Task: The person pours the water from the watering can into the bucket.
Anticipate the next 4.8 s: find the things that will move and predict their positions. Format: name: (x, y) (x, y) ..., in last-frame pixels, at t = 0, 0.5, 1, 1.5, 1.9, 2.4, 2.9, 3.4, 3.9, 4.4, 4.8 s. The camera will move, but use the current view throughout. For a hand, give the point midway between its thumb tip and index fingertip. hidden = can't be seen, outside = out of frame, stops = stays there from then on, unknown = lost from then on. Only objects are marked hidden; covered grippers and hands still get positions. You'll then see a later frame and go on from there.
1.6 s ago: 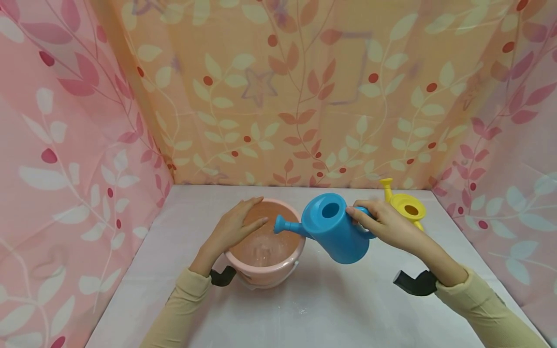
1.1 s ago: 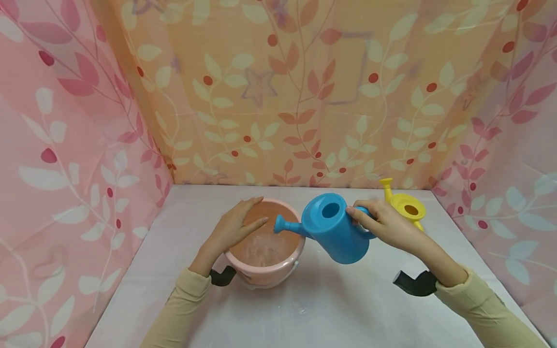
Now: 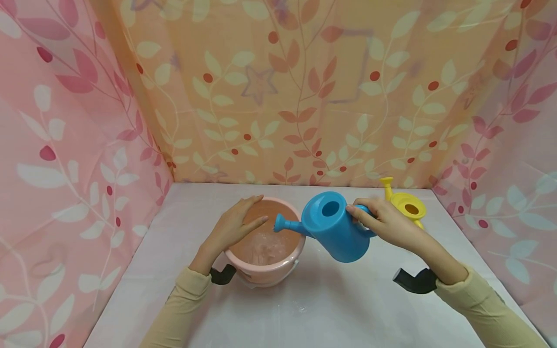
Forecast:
right hand: (352, 219) (352, 219) (351, 219) (350, 218) (348, 217) (347, 214) (346, 210) (347, 209) (346, 208) stops

